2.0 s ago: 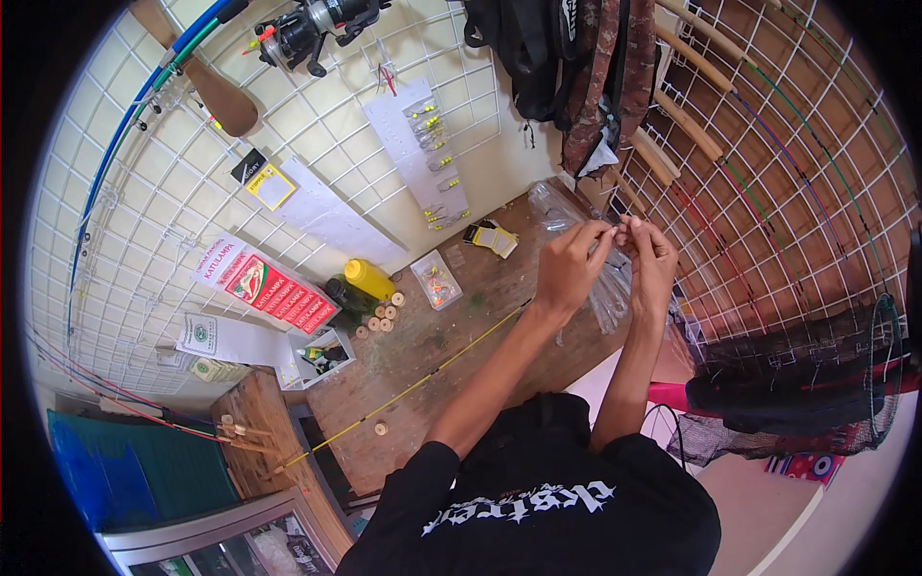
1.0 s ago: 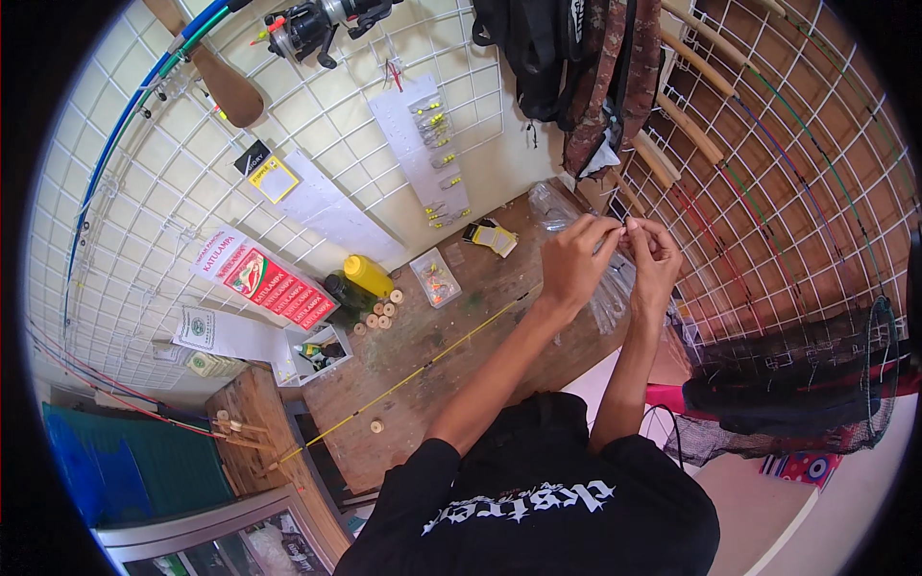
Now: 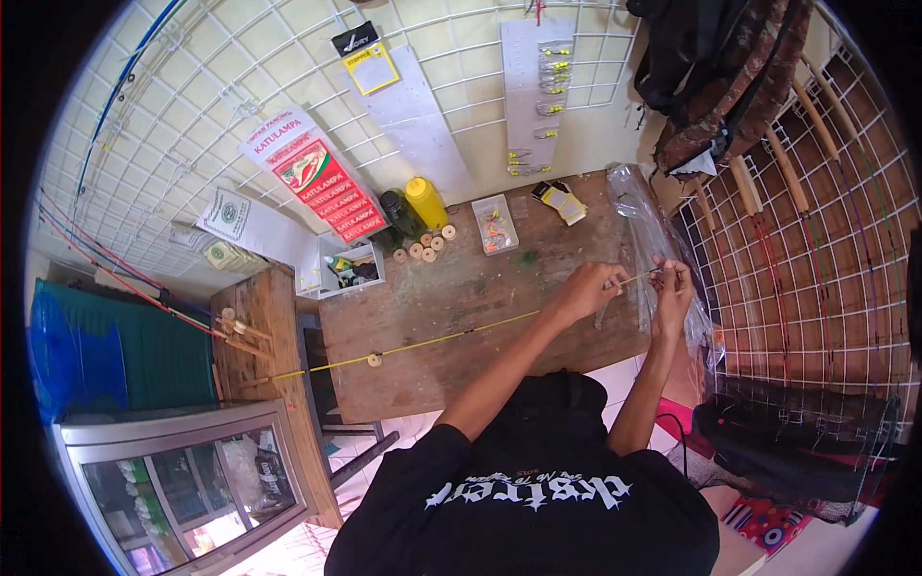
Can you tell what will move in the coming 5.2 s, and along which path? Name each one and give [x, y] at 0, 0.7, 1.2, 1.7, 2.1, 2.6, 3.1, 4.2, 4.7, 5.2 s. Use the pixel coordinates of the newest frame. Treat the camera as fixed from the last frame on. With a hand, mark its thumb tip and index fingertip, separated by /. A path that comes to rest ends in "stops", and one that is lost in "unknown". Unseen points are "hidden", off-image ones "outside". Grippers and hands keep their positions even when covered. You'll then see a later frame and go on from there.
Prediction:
small wooden line spool: [375, 360] [375, 360] [375, 360] [371, 364] [415, 362] [489, 342] [478, 349] stops
left hand: [620, 291]/[624, 278] [484, 328]/[477, 309] [383, 354]/[365, 356] [369, 361]/[365, 366] [411, 362]/[414, 358] [493, 337]/[502, 349] [433, 331]/[446, 357] [311, 286]/[306, 286] [508, 284]/[507, 276] [581, 290]/[579, 276]
right hand: [670, 262]/[664, 262] [630, 256]/[632, 256] [651, 239]/[650, 238] [632, 235]/[631, 236] [618, 231]/[618, 231] [605, 236]/[606, 235] [601, 247]/[601, 249] [590, 266]/[595, 252] [582, 278]/[587, 265] [585, 284]/[586, 258]

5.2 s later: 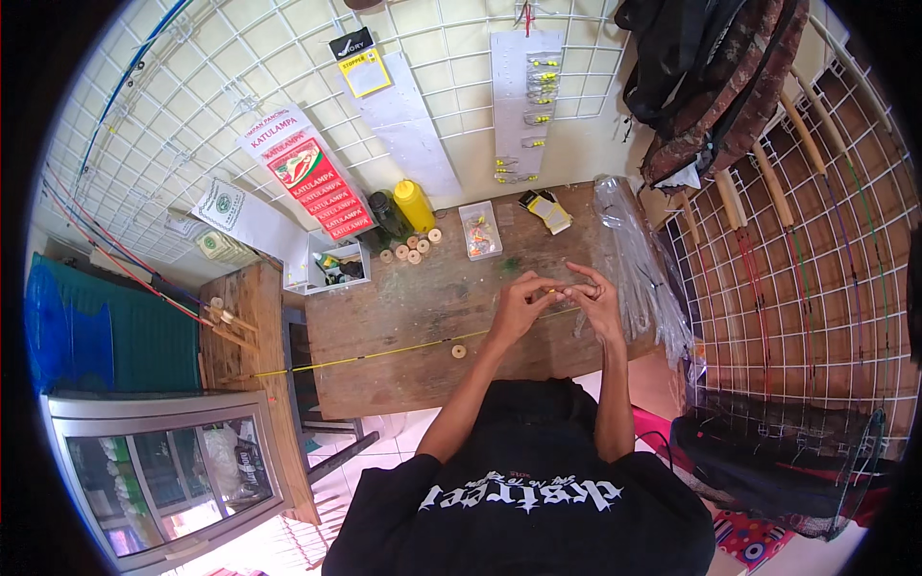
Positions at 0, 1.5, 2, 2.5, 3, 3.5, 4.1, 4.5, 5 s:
small yellow jig hook: [555, 292] [566, 305] [554, 303] [557, 303] [558, 301] [560, 302] [561, 304] [565, 303] [572, 304]
left hand: [560, 297]/[559, 283] [563, 306]/[559, 303] [546, 302]/[547, 303] [547, 299]/[547, 300] [552, 301]/[550, 299] [552, 301]/[550, 300] [554, 303]/[551, 302] [561, 309]/[560, 295] [564, 304]/[567, 302]
right hand: [565, 291]/[567, 265] [572, 305]/[573, 303] [569, 308]/[567, 307] [565, 305]/[564, 304] [567, 304]/[566, 305] [567, 303]/[566, 304] [566, 304]/[567, 304] [569, 306]/[568, 310] [573, 306]/[573, 308]

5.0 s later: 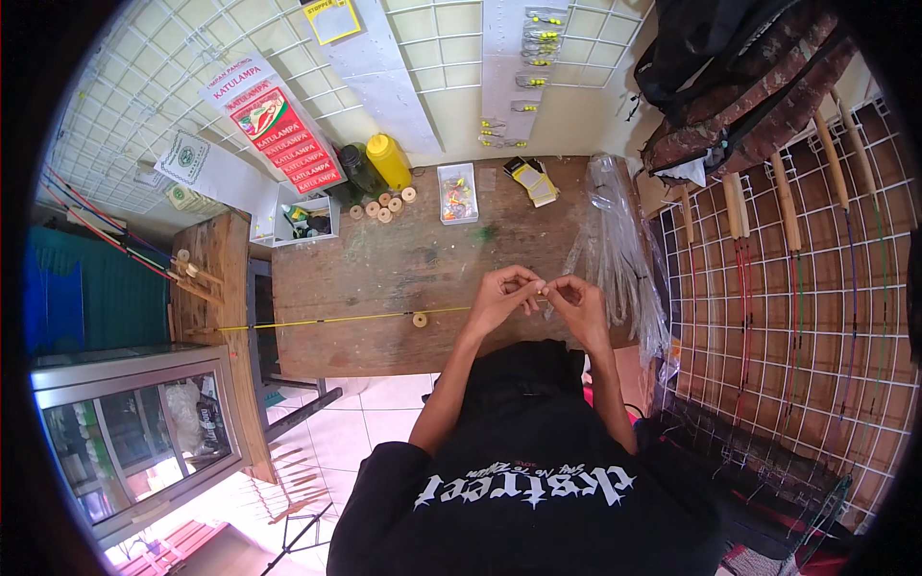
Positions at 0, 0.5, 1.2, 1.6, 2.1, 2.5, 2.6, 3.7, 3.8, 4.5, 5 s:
small yellow jig hook: [546, 287] [560, 286] [573, 286] [581, 282] [575, 283] [581, 288] [580, 287] [575, 288] [576, 289] [582, 283] [583, 277]
left hand: [537, 285]/[540, 283] [546, 265]/[539, 261] [504, 223]/[508, 225] [537, 233]/[544, 235] [552, 247]/[556, 252] [580, 260]/[576, 262] [582, 264]/[577, 264] [583, 271]/[578, 274] [585, 276]/[578, 274] [579, 274]/[575, 275] [583, 268]/[575, 271]
right hand: [547, 288]/[547, 290] [560, 291]/[561, 279] [572, 289]/[575, 284] [578, 290]/[582, 284] [584, 289]/[581, 282] [582, 294]/[586, 286] [581, 293]/[586, 285] [579, 293]/[581, 286] [580, 295]/[582, 288] [589, 291]/[590, 282] [588, 288]/[590, 276]

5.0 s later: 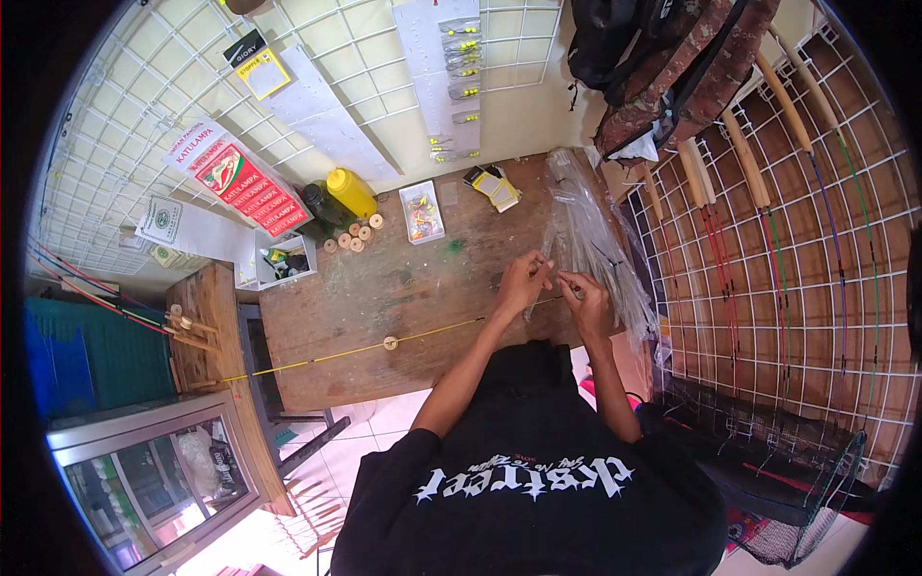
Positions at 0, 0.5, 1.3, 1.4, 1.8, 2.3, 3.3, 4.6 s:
yellow fishing rod: [359, 348] [359, 348] [359, 348] [359, 348] [359, 348] [359, 348] [359, 348] [339, 348]
small yellow jig hook: [555, 274] [559, 285] [560, 288] [559, 292] [561, 291] [534, 301] [565, 275] hidden
left hand: [554, 265]/[547, 269] [548, 240]/[543, 246] [519, 235]/[517, 242] [518, 237]/[517, 244] [511, 252]/[510, 258] [531, 289]/[526, 291] [460, 331]/[455, 330] [407, 320]/[404, 326]
right hand: [562, 284]/[562, 272] [562, 282]/[561, 280] [563, 293]/[562, 291] [563, 293]/[562, 292] [564, 297]/[564, 296] [540, 309]/[537, 293] [569, 274]/[572, 273] [506, 307]/[508, 305]

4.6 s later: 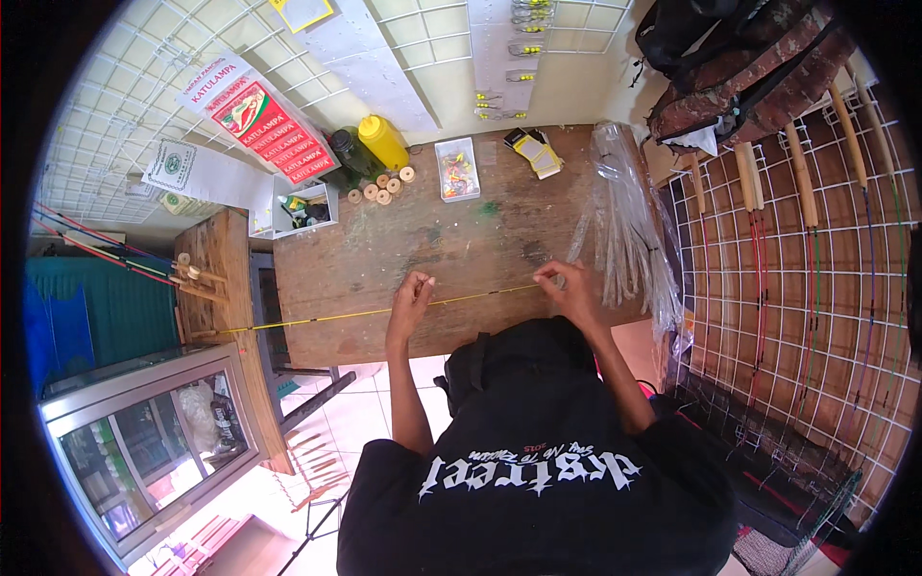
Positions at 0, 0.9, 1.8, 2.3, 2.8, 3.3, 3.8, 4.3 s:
left hand: [431, 281]/[427, 286] [431, 281]/[427, 286] [438, 289]/[430, 292] [478, 303]/[474, 298] [484, 298]/[479, 299] [484, 299]/[477, 301] [481, 302]/[478, 298] [470, 303]/[462, 301]
right hand: [537, 279]/[539, 277] [504, 294]/[505, 291] [497, 303]/[497, 296] [497, 303]/[496, 293] [500, 303]/[499, 293] [504, 298]/[501, 288] [511, 283]/[509, 276] [508, 277]/[510, 275]

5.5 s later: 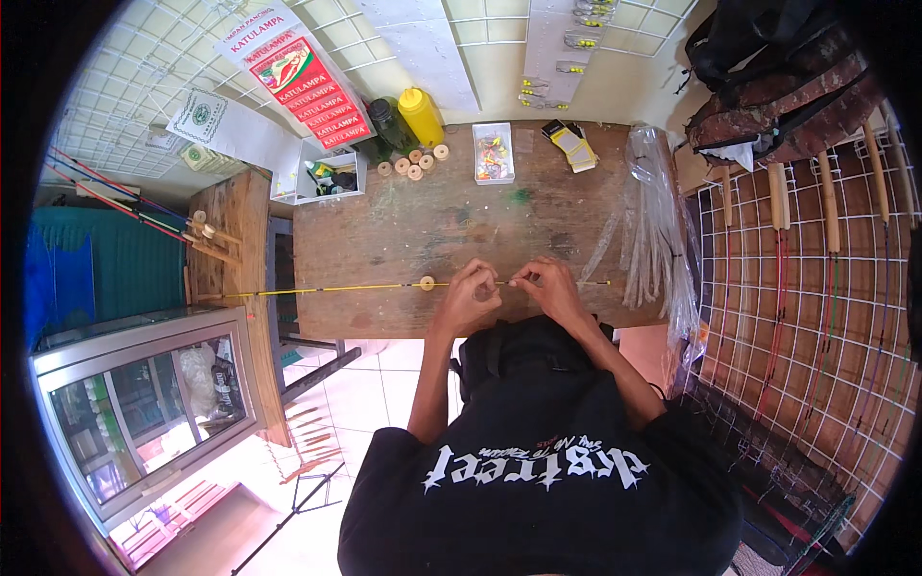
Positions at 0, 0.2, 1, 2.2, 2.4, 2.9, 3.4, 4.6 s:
small yellow jig hook: [608, 281] [608, 281] [608, 281] [608, 281] [608, 281] [608, 281] [608, 281] [617, 250]
left hand: [497, 296]/[488, 290] [497, 297]/[485, 292] [498, 302]/[492, 291] [504, 287]/[499, 267] [509, 291]/[507, 271] [510, 284]/[508, 276] [516, 286]/[510, 282] [608, 265]/[610, 234]
right hand: [513, 284]/[520, 279] [513, 286]/[515, 276] [514, 289]/[511, 286] [515, 285]/[517, 280] [518, 284]/[520, 279] [520, 281]/[522, 275] [575, 251]/[578, 242] [611, 254]/[611, 238]

